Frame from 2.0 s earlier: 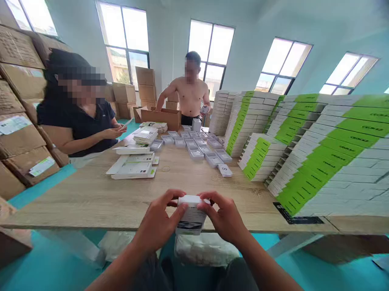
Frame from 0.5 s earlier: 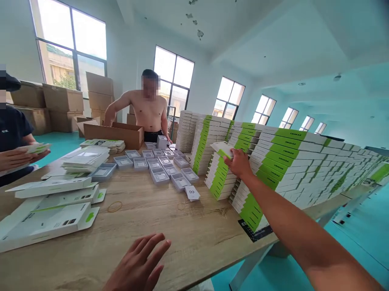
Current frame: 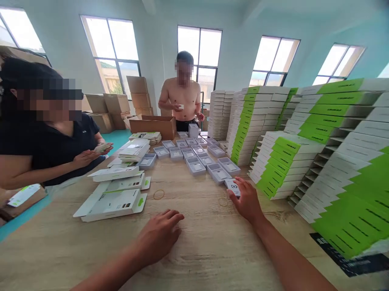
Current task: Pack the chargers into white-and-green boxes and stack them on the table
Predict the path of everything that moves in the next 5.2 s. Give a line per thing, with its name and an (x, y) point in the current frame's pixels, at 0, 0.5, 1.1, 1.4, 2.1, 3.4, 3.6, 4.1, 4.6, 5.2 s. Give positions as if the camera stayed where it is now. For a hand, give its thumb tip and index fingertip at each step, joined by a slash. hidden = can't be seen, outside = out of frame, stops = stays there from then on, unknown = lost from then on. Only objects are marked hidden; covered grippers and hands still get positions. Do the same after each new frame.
white-and-green charger box: (115, 172) (125, 166) (167, 252) (174, 245) (147, 224) (143, 242) (161, 246) outside outside outside
clear plastic tray with charger: (195, 165) (195, 165) (198, 167) (189, 180) (188, 184) (190, 246) (190, 245) hidden hidden hidden
left hand: (177, 227)/(185, 220) (129, 172)/(135, 165) (136, 252)/(150, 256) (164, 263)/(165, 225) (141, 244)/(157, 202) outside/(149, 215) outside/(161, 220) outside/(199, 268) outside/(186, 272) outside
right hand: (230, 189)/(231, 182) (234, 190)/(231, 186) (193, 178)/(194, 172) (178, 195)/(179, 188) (238, 186)/(235, 187) (213, 267)/(186, 216) (201, 271)/(188, 214) outside/(212, 226) outside/(217, 285) outside

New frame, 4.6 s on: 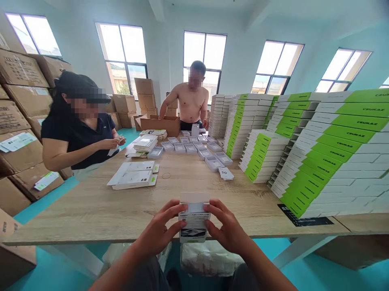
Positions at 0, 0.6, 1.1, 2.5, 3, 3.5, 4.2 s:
white-and-green charger box: (194, 221) (193, 221) (193, 221) (261, 128) (269, 130) stops
white-and-green charger box: (132, 178) (132, 178) (132, 178) (132, 178) (133, 183) (144, 192) (162, 208)
left hand: (182, 221)/(185, 206) (185, 218)/(185, 217) (185, 214)/(192, 209) unknown
right hand: (209, 221)/(203, 208) (202, 219)/(202, 219) (205, 220)/(202, 214) (250, 140)/(251, 131) (197, 193)/(193, 192) (223, 181)/(221, 173) (226, 164)/(227, 170)

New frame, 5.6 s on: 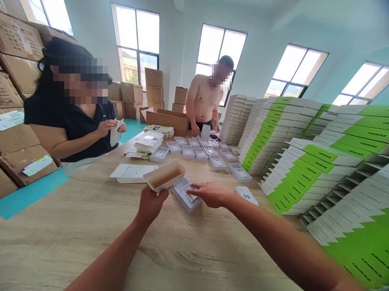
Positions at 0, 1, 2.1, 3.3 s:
white-and-green charger box: (164, 177) (197, 206) outside hidden
clear plastic tray with charger: (186, 194) (232, 222) hidden outside
left hand: (170, 189)/(168, 181) (185, 203)/(191, 195) outside/(229, 257) (224, 287)/(191, 276)
right hand: (204, 199)/(188, 193) (236, 252)/(229, 204) outside/(275, 290) unknown

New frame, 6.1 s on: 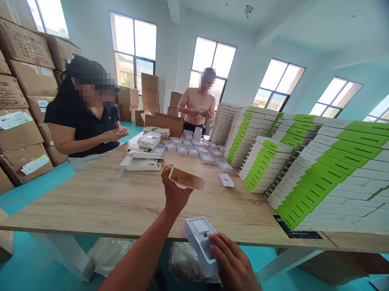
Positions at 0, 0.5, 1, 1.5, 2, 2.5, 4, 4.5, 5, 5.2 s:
white-and-green charger box: (186, 179) (201, 195) (201, 199) (197, 222) (197, 222) (197, 222) (275, 139) stops
white-and-green charger box: (143, 165) (143, 165) (143, 165) (143, 165) (143, 165) (143, 165) (143, 165) (145, 167) (180, 183) (196, 176)
clear plastic tray with charger: (202, 242) (217, 222) (203, 199) hidden hidden hidden hidden hidden hidden hidden
left hand: (196, 183)/(170, 168) (196, 191)/(185, 182) (208, 208)/(182, 187) (186, 222)/(192, 202) (184, 222)/(194, 218) (196, 211)/(200, 210) (169, 188)/(174, 180) (146, 173)/(146, 165) (186, 169)/(187, 174) (182, 173)/(186, 171)
right hand: (219, 264)/(209, 251) (235, 235)/(224, 217) (214, 217)/(214, 202) (213, 222)/(209, 209) (214, 224)/(211, 219) (209, 213)/(208, 214) (237, 162)/(237, 157) (202, 193)/(199, 195) (190, 188)/(186, 172) (195, 179)/(198, 169)

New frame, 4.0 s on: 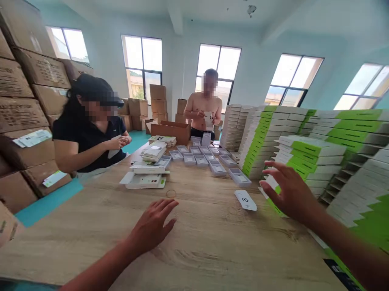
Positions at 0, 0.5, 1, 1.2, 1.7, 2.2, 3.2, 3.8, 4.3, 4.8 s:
white-and-green charger box: (145, 181) (143, 186) (182, 211) (202, 199) (188, 194) (191, 194) (189, 190) (193, 193) (193, 200) (188, 196)
small white instruction card: (246, 200) (246, 200) (246, 200) (246, 200) (240, 197) (240, 197) (239, 195) (242, 194) hidden hidden
left hand: (169, 217)/(176, 204) (143, 194)/(145, 183) (189, 192)/(191, 196) (184, 198)/(191, 193) (184, 199)/(178, 192) (186, 200)/(185, 194) (184, 198)/(182, 194) (184, 200)/(184, 193) (184, 204)/(187, 194) (179, 199)/(181, 188)
right hand: (258, 182)/(256, 174) (212, 223)/(209, 224) (196, 216)/(190, 197) (202, 203)/(206, 189) (239, 207)/(239, 200) (243, 195)/(242, 197) (244, 193)/(244, 196) (254, 197)/(251, 196) (204, 210)/(201, 201) (233, 165)/(236, 163)

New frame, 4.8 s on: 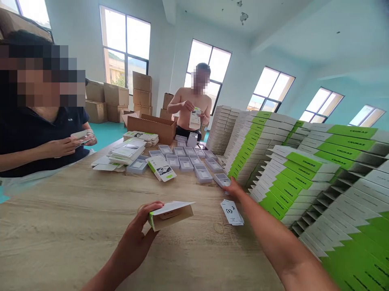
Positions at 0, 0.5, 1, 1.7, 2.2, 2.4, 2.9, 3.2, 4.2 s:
white-and-green charger box: (171, 215) (173, 219) (178, 233) (187, 258) outside outside outside outside outside
clear plastic tray with charger: (223, 182) (218, 267) outside (190, 239) hidden hidden hidden hidden hidden
left hand: (158, 222)/(161, 207) (154, 228)/(162, 212) (156, 238)/(167, 224) (173, 279)/(181, 252) outside outside outside outside outside
right hand: (225, 173)/(227, 171) outside/(222, 265) outside/(191, 275) outside outside outside outside outside outside

